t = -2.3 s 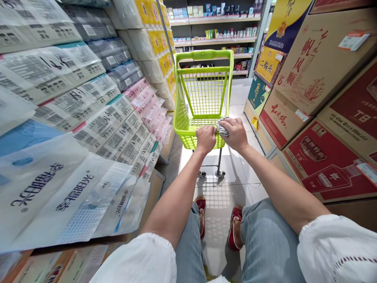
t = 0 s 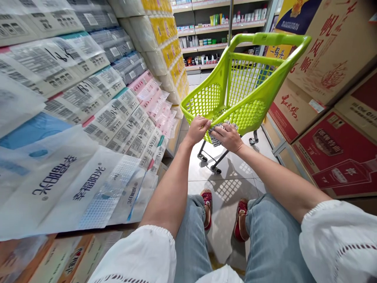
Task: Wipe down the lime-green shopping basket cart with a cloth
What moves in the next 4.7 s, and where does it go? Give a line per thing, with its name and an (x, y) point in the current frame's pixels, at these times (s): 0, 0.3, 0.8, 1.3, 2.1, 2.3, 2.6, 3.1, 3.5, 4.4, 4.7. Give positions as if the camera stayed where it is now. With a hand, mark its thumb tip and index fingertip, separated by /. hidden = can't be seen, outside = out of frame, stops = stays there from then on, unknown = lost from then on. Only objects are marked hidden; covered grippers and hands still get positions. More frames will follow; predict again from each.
lime-green shopping cart: (232, 98) (230, 96) (227, 95) (227, 94) (229, 102) (229, 101) (229, 100) (231, 100) (235, 102) (237, 106) (233, 105)
grey-and-white striped cloth: (219, 134) (220, 144) (219, 117) (230, 113) (202, 122) (214, 117) (212, 118) (226, 113) (199, 122) (211, 125) (203, 130)
left hand: (211, 121)/(206, 130) (210, 121)/(206, 130) (215, 122)/(216, 127) (213, 122)/(211, 130) (198, 124)/(199, 130) (196, 121)/(195, 130) (197, 120)/(196, 129) (195, 120)/(192, 128) (192, 119)/(189, 128) (192, 133)/(194, 134) (192, 131)/(194, 134)
right hand: (216, 138)/(210, 134) (220, 145)/(214, 143) (216, 124)/(214, 113) (228, 114)/(227, 105) (199, 127)/(198, 117) (213, 122)/(212, 111) (210, 121)/(210, 111) (222, 118)/(222, 107) (199, 126)/(195, 117) (211, 129)/(206, 120) (202, 132)/(197, 126)

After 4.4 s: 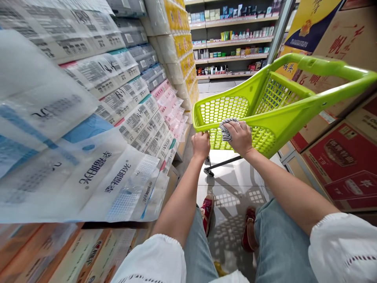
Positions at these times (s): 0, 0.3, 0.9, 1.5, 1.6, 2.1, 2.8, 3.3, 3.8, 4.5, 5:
lime-green shopping cart: (253, 113) (248, 112) (246, 112) (245, 111) (244, 111) (244, 113) (244, 112) stops
grey-and-white striped cloth: (229, 130) (219, 134) (216, 134) (214, 139) (214, 133) (215, 148) (216, 146) (226, 126) (224, 149) (223, 140) (226, 129)
left hand: (209, 136)/(210, 137) (209, 134)/(210, 138) (205, 135)/(208, 137) (204, 133)/(207, 136) (204, 134)/(207, 137) (203, 132)/(205, 135) (202, 133)/(205, 135) (214, 134)/(216, 133) (215, 132)/(216, 129) (214, 132)/(216, 132) (214, 132)/(215, 132)
right hand: (228, 133)/(223, 125) (219, 136)/(214, 130) (214, 135)/(210, 131) (211, 141)/(208, 139) (213, 133)/(209, 129) (211, 149)/(208, 148) (213, 148)/(211, 146) (227, 127)/(222, 121) (220, 147)/(217, 146) (222, 140)/(218, 137) (226, 128)/(222, 123)

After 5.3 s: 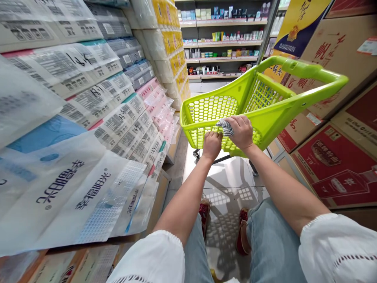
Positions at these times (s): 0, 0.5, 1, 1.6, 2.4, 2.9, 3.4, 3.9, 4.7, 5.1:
lime-green shopping cart: (237, 111) (236, 111) (232, 112) (232, 111) (233, 110) (231, 111) stops
grey-and-white striped cloth: (227, 127) (224, 136) (220, 132) (222, 149) (231, 129) (232, 147) (229, 133) (227, 141) (236, 143) (238, 139)
left hand: (219, 137)/(221, 138) (215, 136)/(217, 137) (210, 136)/(211, 138) (211, 135)/(213, 136) (223, 138)/(224, 138) (221, 135)/(221, 136) (218, 135)/(218, 137) (218, 135)/(218, 137) (227, 135)/(230, 133) (227, 134)/(230, 134)
right hand: (227, 128)/(225, 120) (225, 139)/(219, 134) (218, 131)/(214, 127) (219, 149)/(215, 148) (233, 130)/(228, 124) (229, 147)/(225, 145) (230, 131)/(225, 126) (227, 140)/(223, 138) (235, 144)/(231, 141) (237, 137)/(232, 133)

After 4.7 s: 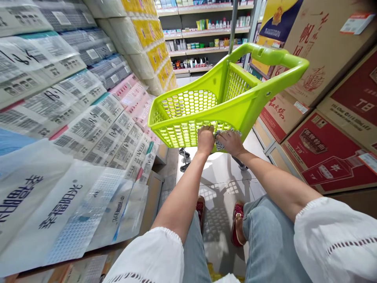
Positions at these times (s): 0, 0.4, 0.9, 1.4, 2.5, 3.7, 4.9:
lime-green shopping cart: (211, 107) (211, 107) (209, 108) (204, 109) (204, 108) (202, 106) (200, 107)
grey-and-white striped cloth: (222, 140) (223, 135) (224, 144) (219, 119) (200, 114) (227, 107) (217, 123)
left hand: (212, 132)/(215, 130) (211, 131)/(215, 131) (211, 131)/(214, 130) (208, 126)/(209, 127) (191, 118)/(194, 120) (191, 112)/(194, 118) (199, 111)/(202, 113)
right hand: (221, 141)/(217, 138) (221, 134)/(217, 130) (221, 144)/(217, 143) (218, 119)/(215, 112) (197, 116)/(195, 108) (224, 112)/(220, 105) (213, 124)/(208, 120)

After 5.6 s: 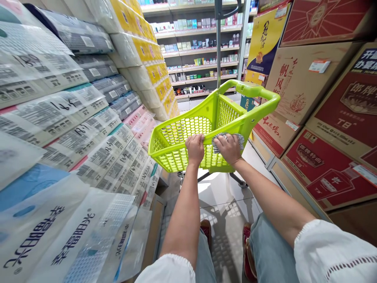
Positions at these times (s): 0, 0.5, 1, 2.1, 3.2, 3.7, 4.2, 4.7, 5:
grey-and-white striped cloth: (224, 143) (235, 135) (234, 146) (234, 146) (264, 112) (251, 119) (239, 126) (248, 121) (236, 142)
left hand: (203, 136)/(205, 138) (223, 126)/(223, 129) (224, 124)/(224, 130) (224, 125)/(224, 130) (234, 117)/(231, 129) (231, 118)/(229, 130) (229, 120)/(229, 130) (233, 122)/(231, 129) (232, 122)/(231, 127)
right hand: (219, 144)/(214, 140) (231, 136)/(228, 131) (231, 146)/(227, 142) (230, 145)/(226, 142) (259, 114)/(262, 102) (250, 120)/(248, 110) (237, 128)/(233, 119) (246, 122)/(247, 112) (235, 143)/(229, 138)

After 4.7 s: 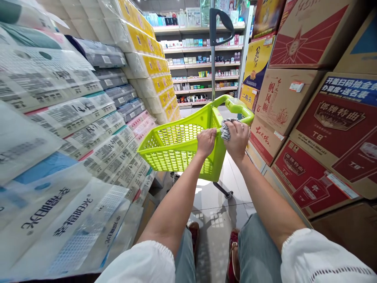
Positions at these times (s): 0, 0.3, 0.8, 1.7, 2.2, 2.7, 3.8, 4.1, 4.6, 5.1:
lime-green shopping cart: (192, 141) (193, 140) (193, 140) (193, 141) (193, 140) (191, 141) (185, 144) (184, 144) (186, 144) (187, 145)
grey-and-white striped cloth: (228, 130) (221, 148) (225, 132) (222, 144) (220, 131) (218, 133) (243, 128) (247, 124) (246, 126) (245, 129)
left hand: (216, 130)/(216, 136) (216, 130)/(217, 134) (216, 130)/(217, 135) (216, 129)/(217, 133) (215, 131)/(216, 136) (215, 132)/(216, 136) (232, 125)/(234, 130) (232, 125)/(233, 131) (233, 127)/(234, 135) (232, 130)/(233, 135)
right hand: (226, 131)/(227, 123) (220, 148)/(216, 144) (223, 135)/(222, 127) (221, 144)/(219, 139) (218, 133)/(216, 124) (219, 132)/(218, 124) (241, 127)/(243, 116) (247, 121)/(246, 114) (242, 127)/(241, 120) (242, 134)/(244, 121)

